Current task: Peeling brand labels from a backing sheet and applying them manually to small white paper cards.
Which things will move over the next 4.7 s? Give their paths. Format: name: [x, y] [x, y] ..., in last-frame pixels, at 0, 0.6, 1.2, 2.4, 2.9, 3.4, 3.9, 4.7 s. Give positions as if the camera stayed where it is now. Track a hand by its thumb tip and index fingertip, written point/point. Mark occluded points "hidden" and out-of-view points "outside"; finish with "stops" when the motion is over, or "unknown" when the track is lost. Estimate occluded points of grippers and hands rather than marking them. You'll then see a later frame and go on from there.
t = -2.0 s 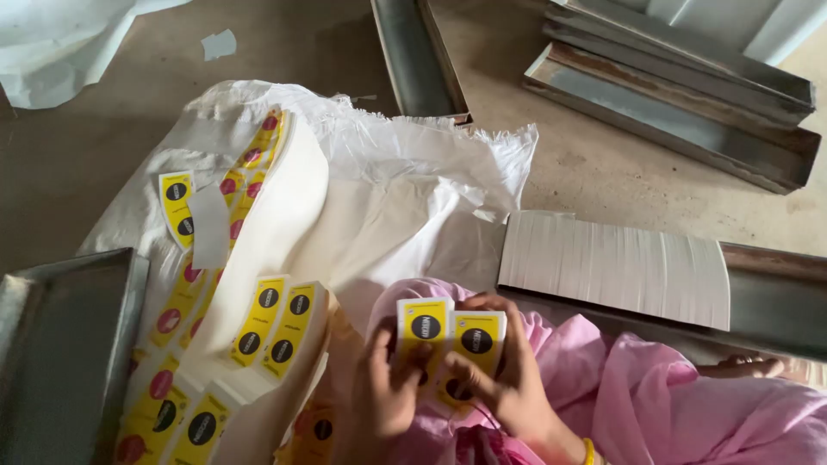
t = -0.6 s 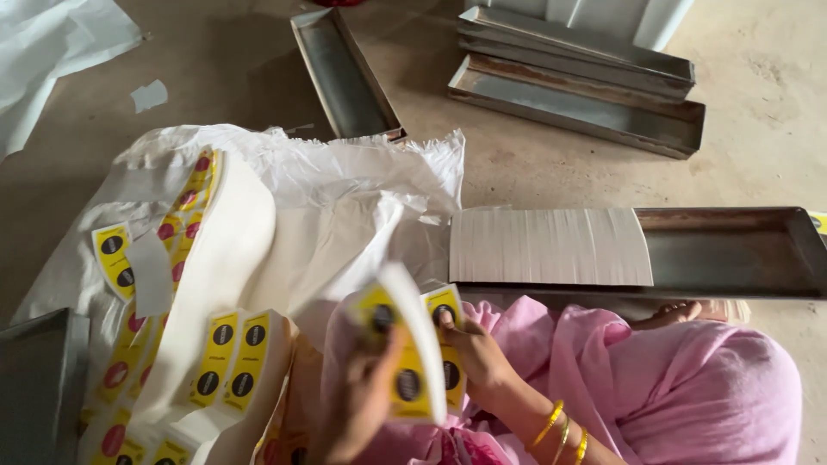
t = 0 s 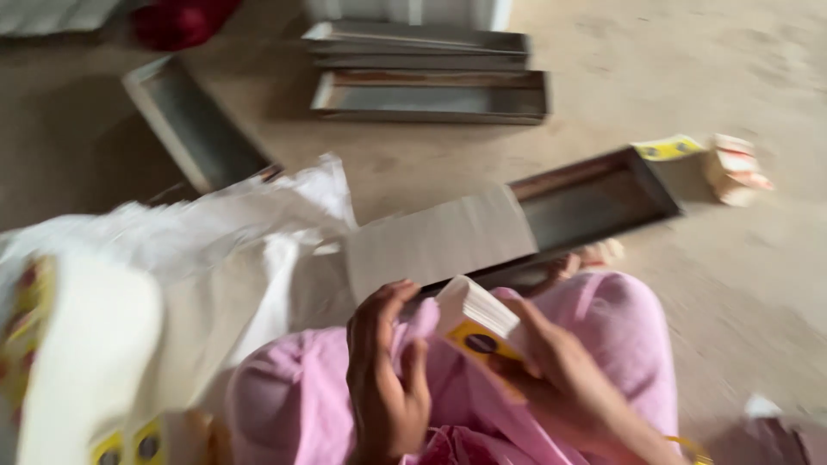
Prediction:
stack of yellow labels: [481, 325] [612, 328] [627, 332] [681, 352] [640, 330] [646, 335] [572, 200] [537, 210]
left hand: [411, 324]/[397, 286] [508, 305]/[503, 268] [577, 338]/[564, 283] [651, 294]/[634, 267] [591, 309]/[587, 263] [623, 338]/[600, 273] [536, 221]/[514, 159] [444, 252]/[440, 242]
right hand: [490, 367]/[495, 299] [625, 353]/[632, 306] [632, 353]/[631, 310] [653, 375]/[674, 308] [666, 363]/[668, 317] [676, 373]/[673, 322] [583, 232]/[595, 211] [519, 193]/[530, 179]

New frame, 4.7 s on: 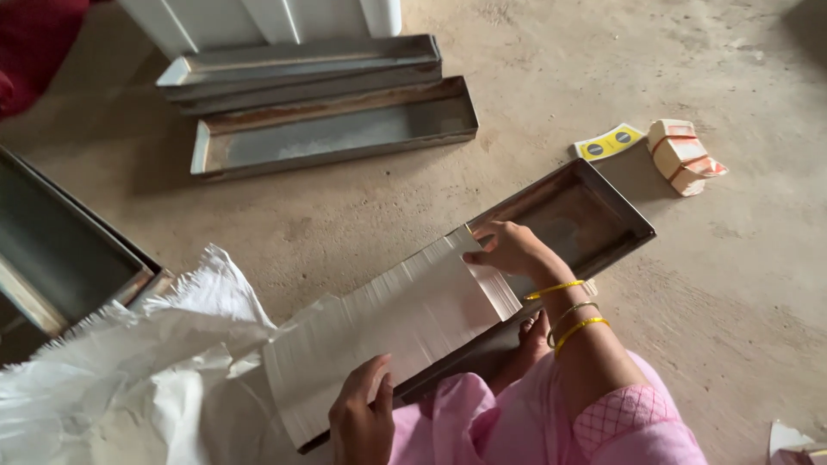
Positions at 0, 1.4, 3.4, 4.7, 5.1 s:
left hand: [389, 374]/[382, 356] [536, 319]/[526, 273] outside outside outside
right hand: [467, 259]/[476, 233] [472, 228]/[475, 232] [494, 251]/[497, 237] outside outside

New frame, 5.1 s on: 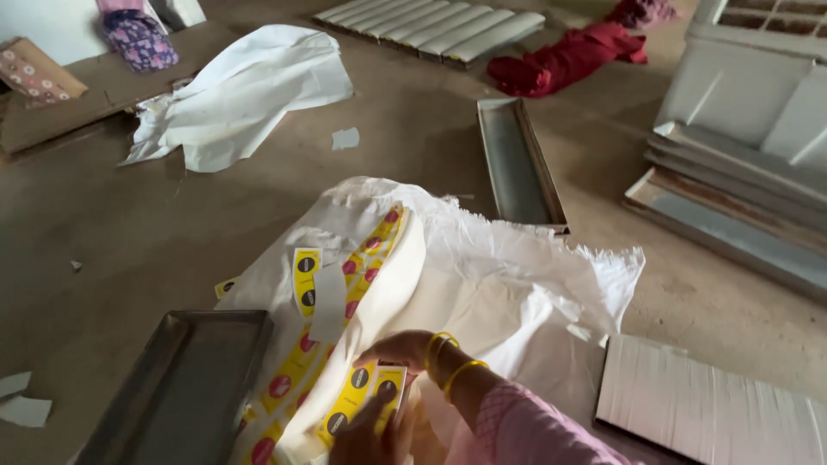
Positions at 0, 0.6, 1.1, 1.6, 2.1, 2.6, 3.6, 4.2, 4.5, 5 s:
stack of yellow labels: [364, 403] [359, 426] [365, 412] [370, 408] [369, 407] [652, 399] outside outside outside outside
left hand: [331, 454]/[321, 422] [310, 360]/[304, 337] [306, 359]/[301, 337] [303, 356]/[300, 334] [302, 358]/[298, 336] [321, 362]/[318, 339] outside outside outside outside
right hand: [355, 359]/[357, 375] [351, 377]/[362, 375] [359, 357]/[367, 363] [366, 354]/[375, 360] [367, 352]/[378, 356] [714, 344]/[702, 353] outside outside outside outside

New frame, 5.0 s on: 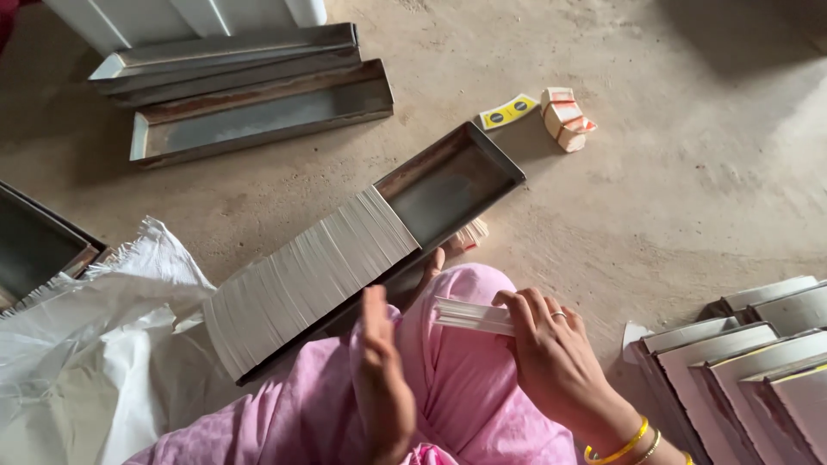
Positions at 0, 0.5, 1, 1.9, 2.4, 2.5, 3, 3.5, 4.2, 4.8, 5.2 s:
stack of yellow labels: [481, 318] [491, 326] [543, 326] [506, 310] [421, 196] [418, 194] [417, 219] [409, 210] [415, 204] stops
left hand: [393, 343]/[386, 304] [429, 347]/[431, 315] [522, 276]/[500, 260] [467, 290]/[477, 275] [353, 248]/[338, 212] [350, 254]/[335, 225] [386, 263]/[375, 240] [426, 238]/[418, 202] [434, 228]/[401, 189] [433, 223]/[397, 189] [409, 199]/[372, 168]
right hand: [502, 336]/[498, 299] [513, 339]/[503, 300] [710, 292]/[636, 267] [521, 332]/[513, 303] [433, 201]/[433, 195] [431, 207]/[431, 199] [407, 196]/[422, 189] [405, 185]/[418, 202] [417, 182]/[401, 177] [410, 194]/[397, 171] [419, 196]/[395, 168]

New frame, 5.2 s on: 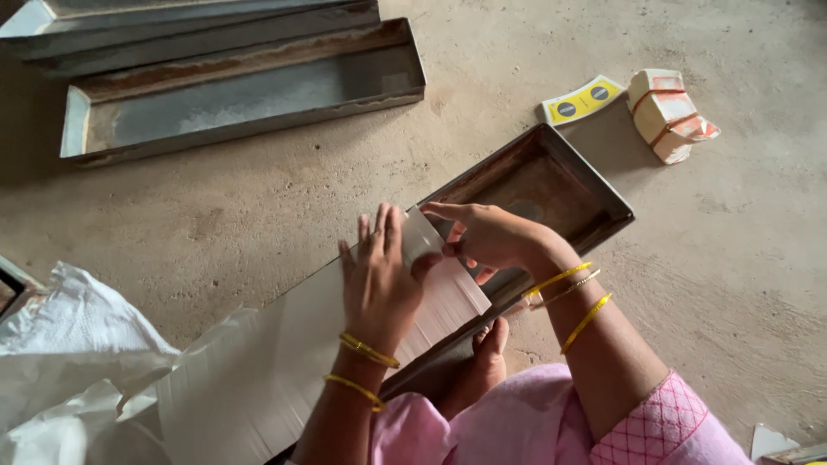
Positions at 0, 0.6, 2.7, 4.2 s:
left hand: [442, 261]/[387, 209] [490, 313]/[444, 231] outside outside
right hand: [457, 254]/[421, 204] [462, 240]/[427, 205] [410, 238]/[408, 234] outside

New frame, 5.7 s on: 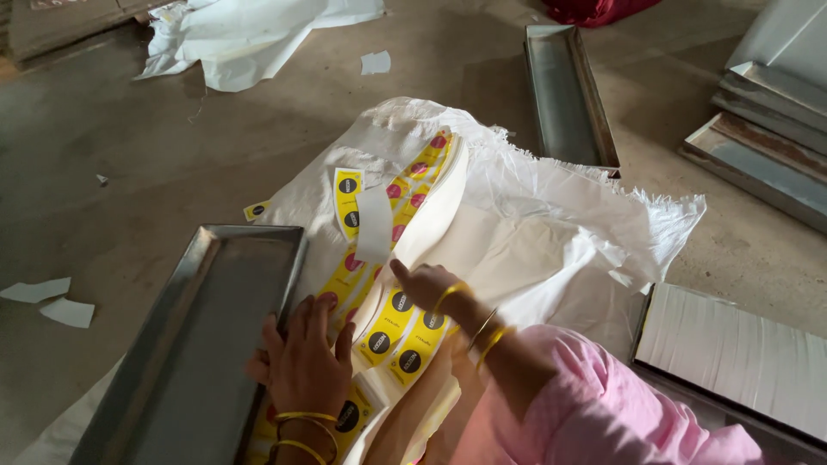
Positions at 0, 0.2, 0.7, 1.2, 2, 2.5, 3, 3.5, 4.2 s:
stack of yellow labels: [406, 331] [398, 337] [395, 355] [404, 339] [405, 345] [408, 338] [671, 204] outside outside
left hand: [349, 327]/[327, 300] [347, 325]/[322, 298] [345, 330]/[322, 296] [348, 330]/[322, 298] [350, 328]/[326, 295] [351, 324]/[328, 291] [342, 339]/[321, 315] outside/[688, 449] outside/[702, 450]
right hand: [396, 278]/[396, 267] [380, 272]/[408, 298] [370, 297]/[392, 310] [391, 269]/[400, 296] [390, 279]/[397, 294] [408, 272]/[411, 292] [756, 120]/[755, 132] [698, 363]/[699, 370] outside

